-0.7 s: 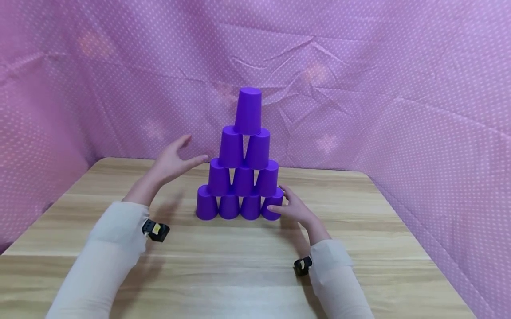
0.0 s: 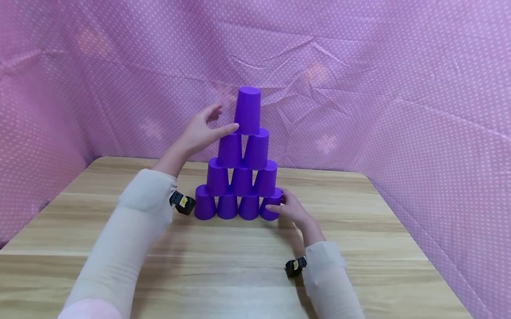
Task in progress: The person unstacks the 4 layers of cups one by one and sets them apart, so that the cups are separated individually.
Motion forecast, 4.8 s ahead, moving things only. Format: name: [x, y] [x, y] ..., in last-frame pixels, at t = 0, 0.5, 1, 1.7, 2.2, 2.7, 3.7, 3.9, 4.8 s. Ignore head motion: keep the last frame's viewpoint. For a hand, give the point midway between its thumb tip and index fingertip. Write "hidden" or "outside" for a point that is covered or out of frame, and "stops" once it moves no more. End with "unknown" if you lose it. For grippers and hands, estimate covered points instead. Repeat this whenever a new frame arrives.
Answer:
purple plastic cup: [248, 111] [248, 111] [250, 113] [250, 112] [248, 112] [247, 110] [204, 102] [192, 108] [164, 148]
left hand: [226, 114] [236, 105] [246, 102] [246, 104] [245, 103] [243, 102] [199, 94] [187, 99] [157, 140]

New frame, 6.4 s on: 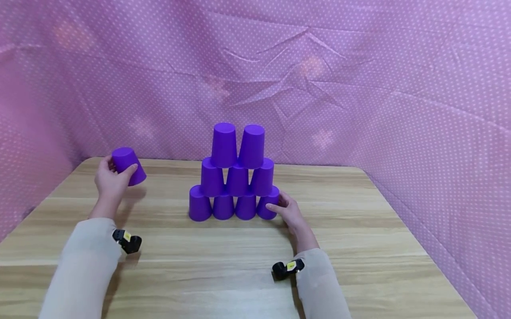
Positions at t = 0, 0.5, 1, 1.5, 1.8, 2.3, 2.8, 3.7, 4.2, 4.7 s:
purple plastic cup: [129, 167] [133, 164] [136, 170] [136, 175] stops
left hand: [120, 159] [125, 157] [128, 161] [127, 168] [129, 169] [129, 169] [121, 170] [115, 170] [130, 167] [148, 163]

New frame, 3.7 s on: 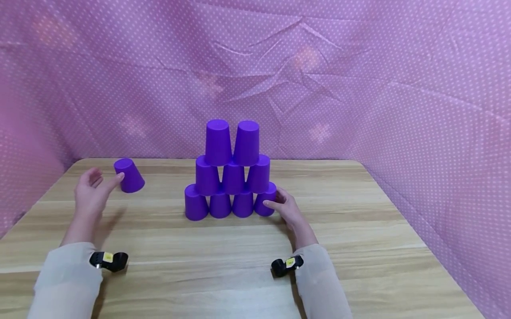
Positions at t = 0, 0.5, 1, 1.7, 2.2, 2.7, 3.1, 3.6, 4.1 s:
left hand: [105, 172] [121, 169] [139, 164] [174, 148] [199, 140] [211, 133] [214, 132] [213, 133] [210, 131]

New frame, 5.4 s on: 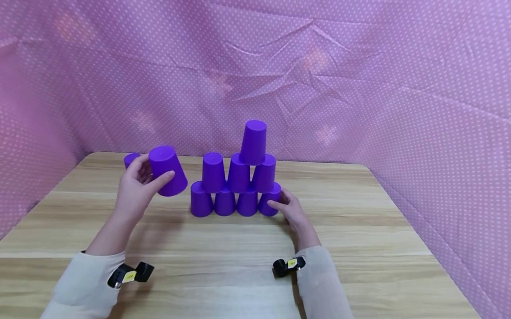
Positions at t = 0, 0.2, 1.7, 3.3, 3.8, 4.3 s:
purple plastic cup: [168, 171] [160, 174] [97, 174] [90, 170] [93, 176] [98, 176]
left hand: [161, 162] [152, 167] [89, 167] [86, 164] [87, 169] [91, 170]

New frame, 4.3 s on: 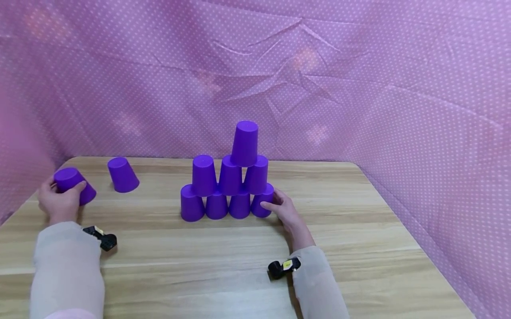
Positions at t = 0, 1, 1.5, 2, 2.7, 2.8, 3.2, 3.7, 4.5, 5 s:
left hand: [67, 179] [61, 185] [56, 188] [54, 189] [84, 176] [92, 171] [128, 156] [166, 141] [232, 129] [244, 133]

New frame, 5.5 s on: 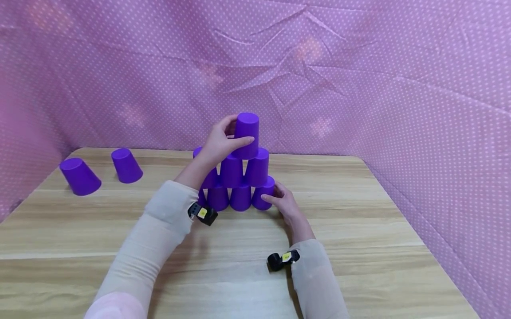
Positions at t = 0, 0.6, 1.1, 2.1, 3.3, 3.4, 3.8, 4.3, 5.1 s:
purple plastic cup: [246, 136] [236, 129] [207, 119] [165, 127] [168, 159] [169, 159] [171, 158] [171, 162] [173, 161]
left hand: [244, 128] [233, 120] [203, 111] [158, 119] [163, 152] [163, 151] [165, 151] stops

